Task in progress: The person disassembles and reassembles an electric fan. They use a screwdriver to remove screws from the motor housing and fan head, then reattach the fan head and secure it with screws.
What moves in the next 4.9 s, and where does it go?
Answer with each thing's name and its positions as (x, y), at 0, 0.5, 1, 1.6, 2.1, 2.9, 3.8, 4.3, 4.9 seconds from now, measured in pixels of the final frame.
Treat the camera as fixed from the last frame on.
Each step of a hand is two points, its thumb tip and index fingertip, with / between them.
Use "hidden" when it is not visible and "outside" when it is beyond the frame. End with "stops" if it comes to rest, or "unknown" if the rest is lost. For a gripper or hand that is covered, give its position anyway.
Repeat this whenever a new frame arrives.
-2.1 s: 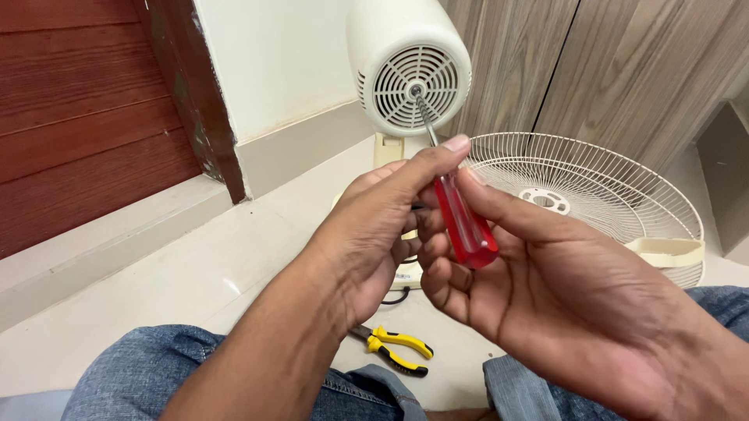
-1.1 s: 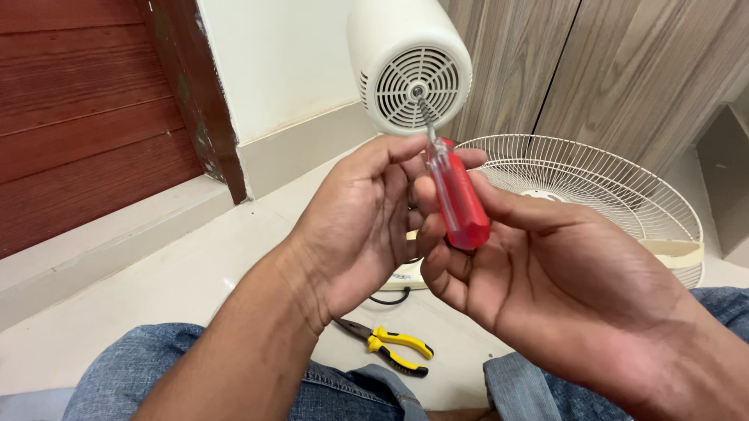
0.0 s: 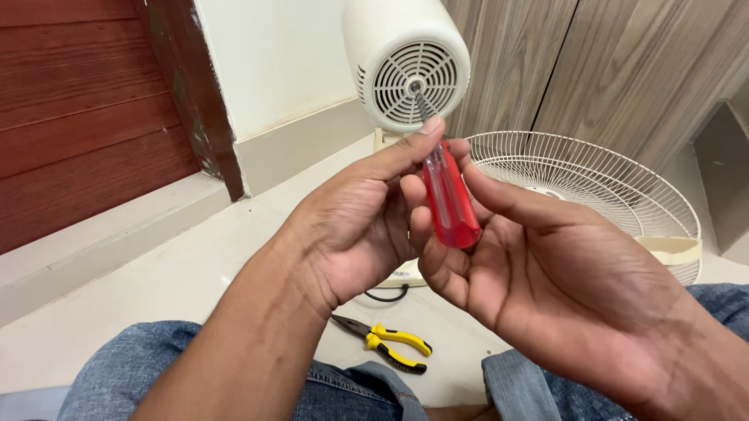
red-handled screwdriver: (442, 181) (438, 200) (447, 246) (450, 251) (464, 250) (451, 259) (456, 266) (460, 266) (449, 270)
cream table fan body: (387, 140) (387, 140) (387, 140) (404, 155) (385, 155) (368, 151) (368, 161) (371, 168) (379, 167)
left hand: (429, 118)/(460, 154) (428, 138)/(461, 181) (386, 224)/(382, 231) (407, 143)/(373, 144) (376, 130)/(353, 115) (384, 137)/(309, 126) (375, 141)/(350, 112) (381, 135)/(340, 123) (391, 147)/(370, 125)
right hand: (481, 163)/(435, 163) (463, 191)/(421, 209) (453, 242)/(435, 249) (455, 261)/(448, 259) (447, 248)/(453, 262) (434, 257)/(437, 269) (442, 260)/(442, 276) (447, 257)/(442, 280) (438, 263)/(434, 287)

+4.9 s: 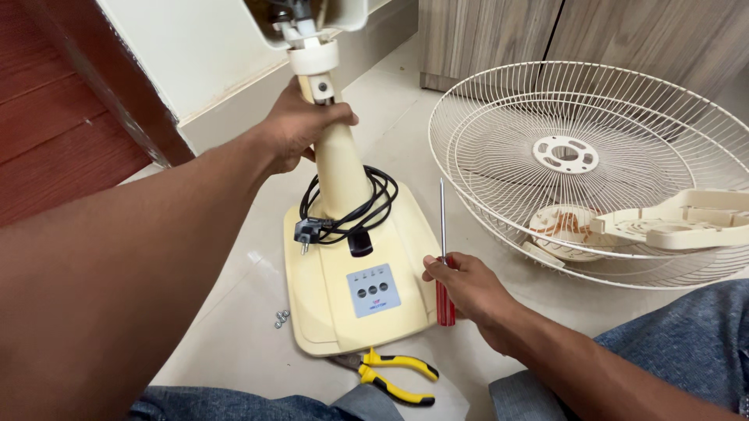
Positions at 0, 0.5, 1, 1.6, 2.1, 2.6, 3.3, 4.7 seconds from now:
red-handled screwdriver: (445, 264) (454, 246) (464, 244) (446, 218) (465, 214) (474, 303) (526, 176) outside
cream table fan body: (337, 154) (358, 144) (353, 152) (368, 137) stops
cream motor cover with handle: (676, 223) (676, 223) (676, 223) (676, 223) (692, 228) (623, 170) (473, 34) outside
left hand: (353, 121)/(326, 90) (376, 107)/(351, 70) (371, 107)/(326, 85) (617, 173)/(594, 154) (637, 230)/(609, 247) (573, 144)/(575, 164) (376, 55)/(392, 48) outside
right hand: (429, 259)/(429, 283) (444, 235)/(435, 261) (448, 239)/(442, 257) (434, 258)/(429, 257) (453, 240)/(437, 254) (463, 246)/(451, 263) (544, 83)/(496, 99) outside

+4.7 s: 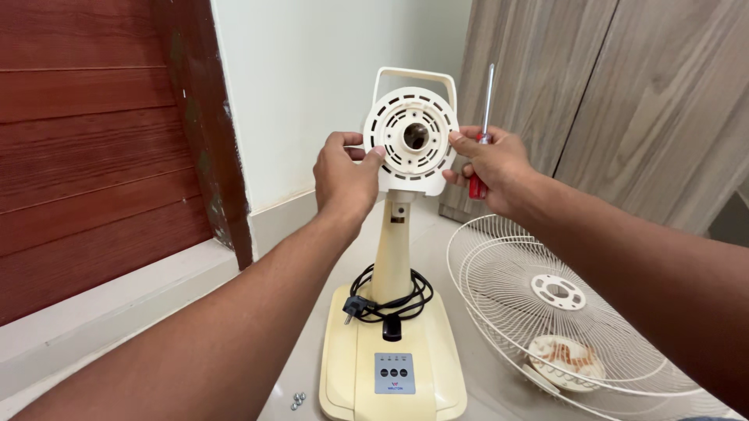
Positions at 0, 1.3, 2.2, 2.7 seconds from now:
red-handled screwdriver: (482, 146) (452, 209) (459, 187) (464, 185)
left hand: (379, 150)/(360, 142) (381, 158)/(371, 168) (368, 142)/(384, 173) (369, 139)/(392, 183)
right hand: (454, 135)/(456, 139) (438, 164)/(426, 176) (440, 123)/(429, 162) (442, 121)/(428, 164)

